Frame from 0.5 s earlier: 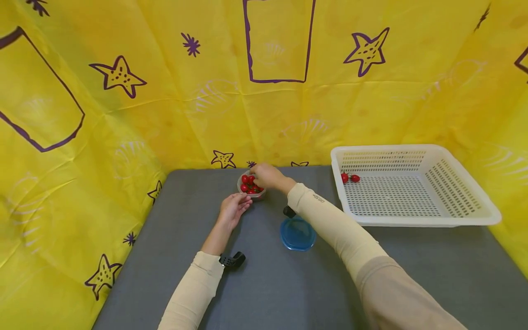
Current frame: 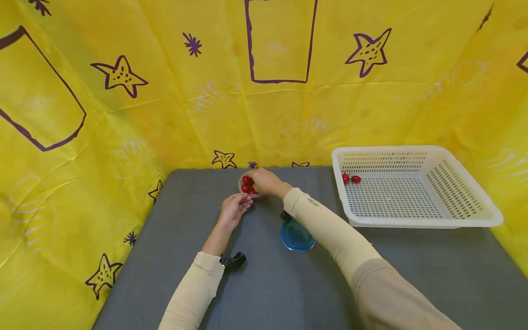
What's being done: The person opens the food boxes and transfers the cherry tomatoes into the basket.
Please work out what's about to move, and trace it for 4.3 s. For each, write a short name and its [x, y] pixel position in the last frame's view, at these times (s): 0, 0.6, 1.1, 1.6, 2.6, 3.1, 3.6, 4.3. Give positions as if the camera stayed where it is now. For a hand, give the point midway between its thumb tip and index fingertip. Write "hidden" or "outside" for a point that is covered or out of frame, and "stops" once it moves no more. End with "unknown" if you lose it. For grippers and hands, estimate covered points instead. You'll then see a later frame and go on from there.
red cherry tomato: hidden hidden hidden hidden [253, 177] [256, 174] [259, 170] [271, 160]
right hand: [245, 182] [245, 181] [246, 185] [246, 185] [251, 180] [251, 177] [254, 172] [265, 163]

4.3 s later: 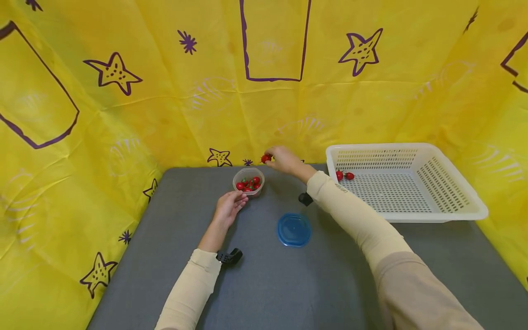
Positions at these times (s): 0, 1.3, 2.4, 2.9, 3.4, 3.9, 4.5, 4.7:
red cherry tomato: [266, 158] [295, 141] [328, 141] [346, 144] [356, 150] [359, 159] [358, 170] [359, 171]
right hand: [261, 161] [291, 142] [326, 141] [344, 144] [355, 150] [357, 161] [358, 173] [359, 175]

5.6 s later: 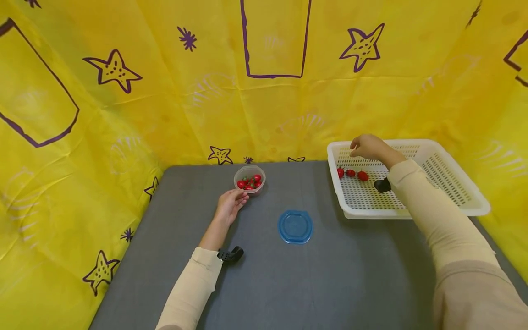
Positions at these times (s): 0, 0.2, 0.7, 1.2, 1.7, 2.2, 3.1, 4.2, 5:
right hand: [350, 152] [343, 149] [319, 147] [292, 150] [268, 161] [256, 169] [239, 183] stops

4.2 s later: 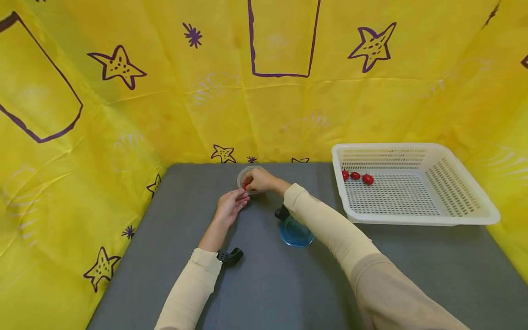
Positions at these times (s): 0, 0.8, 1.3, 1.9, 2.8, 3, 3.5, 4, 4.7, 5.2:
red cherry tomato: [246, 184] [247, 184] [250, 179] [257, 174] [284, 161] [291, 155] [312, 149] [327, 146] [351, 142] [362, 148]
right hand: [241, 188] [243, 187] [244, 180] [250, 176] [278, 162] [285, 157] [307, 150] [322, 148] [347, 143] [358, 150]

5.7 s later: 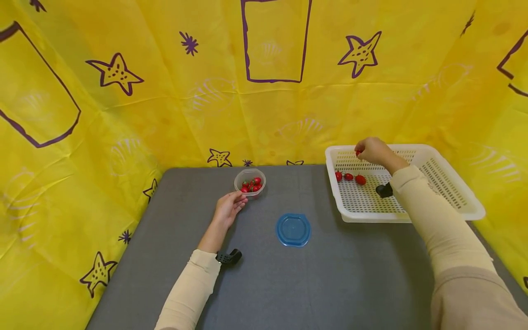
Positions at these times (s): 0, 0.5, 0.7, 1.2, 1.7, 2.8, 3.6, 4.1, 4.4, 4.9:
red cherry tomato: [359, 153] [360, 156] [361, 160] [363, 167] hidden [365, 172] stops
right hand: [356, 154] [358, 158] [360, 162] [364, 169] [361, 173] [343, 149] [291, 158] [271, 167] [262, 173] [252, 186]

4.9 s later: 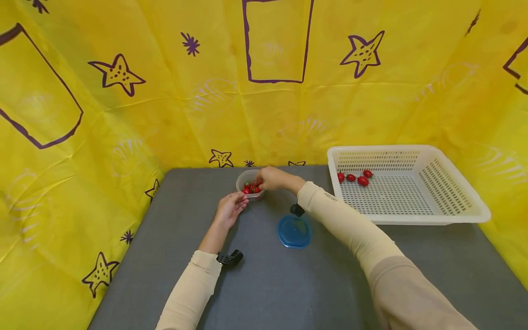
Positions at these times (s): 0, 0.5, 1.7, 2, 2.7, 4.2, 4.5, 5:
red cherry tomato: [256, 190] hidden hidden hidden [259, 184] [315, 151] [330, 150] [347, 151]
right hand: [254, 186] [250, 194] [248, 193] [249, 192] [253, 185] [311, 153] [327, 152] [344, 154]

